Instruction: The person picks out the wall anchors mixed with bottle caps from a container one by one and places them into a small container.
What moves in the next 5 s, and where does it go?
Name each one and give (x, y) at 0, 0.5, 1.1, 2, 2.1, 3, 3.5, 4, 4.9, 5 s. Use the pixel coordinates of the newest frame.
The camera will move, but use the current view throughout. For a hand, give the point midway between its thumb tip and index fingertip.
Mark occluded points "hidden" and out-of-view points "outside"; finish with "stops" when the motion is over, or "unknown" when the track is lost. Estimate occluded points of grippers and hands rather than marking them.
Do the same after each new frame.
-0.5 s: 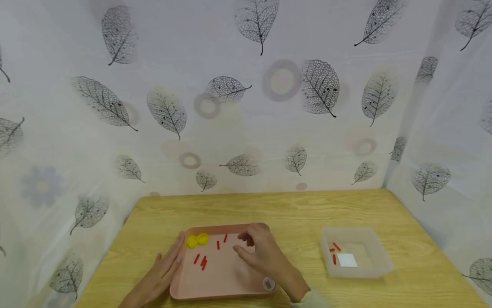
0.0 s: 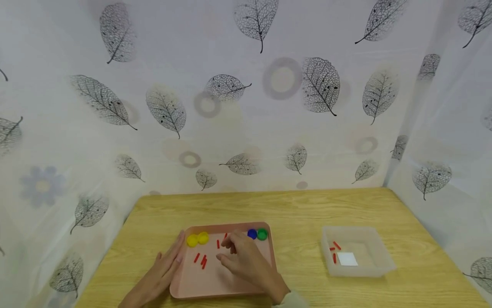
red wall anchor: (204, 264) (204, 264) (204, 264) (205, 263) (205, 263) (223, 263) (246, 272) (275, 271) (326, 257) (332, 254)
right hand: (218, 254) (208, 261) (203, 267) (203, 267) (204, 265) (223, 268) (247, 277) (275, 276) (325, 261) (333, 257)

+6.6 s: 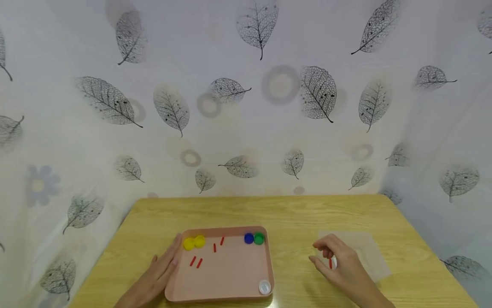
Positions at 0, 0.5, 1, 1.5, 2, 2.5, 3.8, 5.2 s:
red wall anchor: (199, 263) (199, 263) (199, 263) (199, 263) (199, 263) (199, 263) (202, 261) (253, 250)
right hand: (312, 255) (271, 257) (241, 266) (221, 266) (205, 269) (200, 266) (200, 266) (252, 255)

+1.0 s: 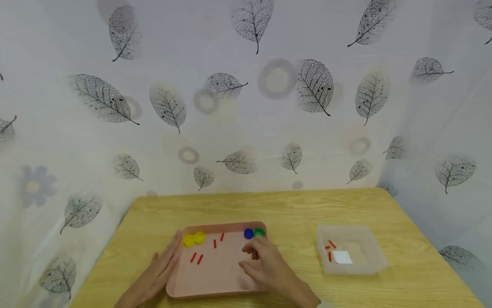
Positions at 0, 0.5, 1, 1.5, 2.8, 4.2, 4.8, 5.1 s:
red wall anchor: (200, 259) (200, 259) (200, 259) (200, 259) (202, 257) (252, 245) (283, 237) (301, 228)
right hand: (241, 261) (221, 261) (205, 265) (200, 262) (201, 262) (251, 250) (283, 242) (300, 234)

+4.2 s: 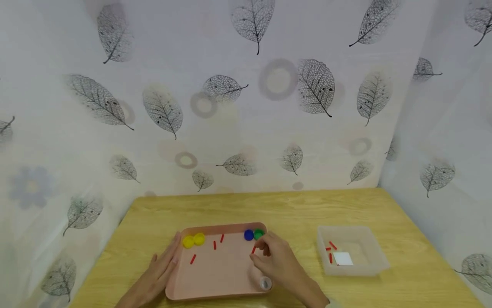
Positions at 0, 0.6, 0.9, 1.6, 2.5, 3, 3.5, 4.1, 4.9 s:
red wall anchor: (254, 250) (285, 242) (303, 232) (332, 228) hidden hidden (326, 242) stops
right hand: (253, 255) (285, 246) (302, 238) (332, 231) (321, 232) (286, 243) (242, 244) (216, 249) (200, 256)

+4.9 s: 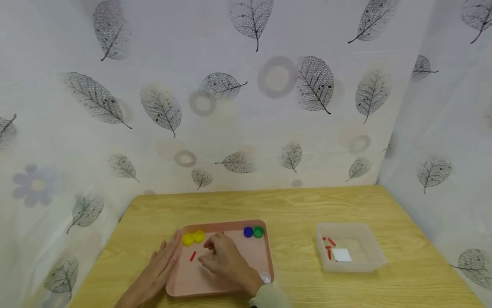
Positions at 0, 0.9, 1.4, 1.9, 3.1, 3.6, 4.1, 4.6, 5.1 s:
red wall anchor: (193, 256) (193, 256) (193, 258) (194, 260) (222, 256) (243, 256) (264, 253) (285, 239) (310, 230)
right hand: (200, 255) (192, 261) (192, 263) (193, 266) (220, 261) (242, 260) (263, 258) (284, 245) (310, 234)

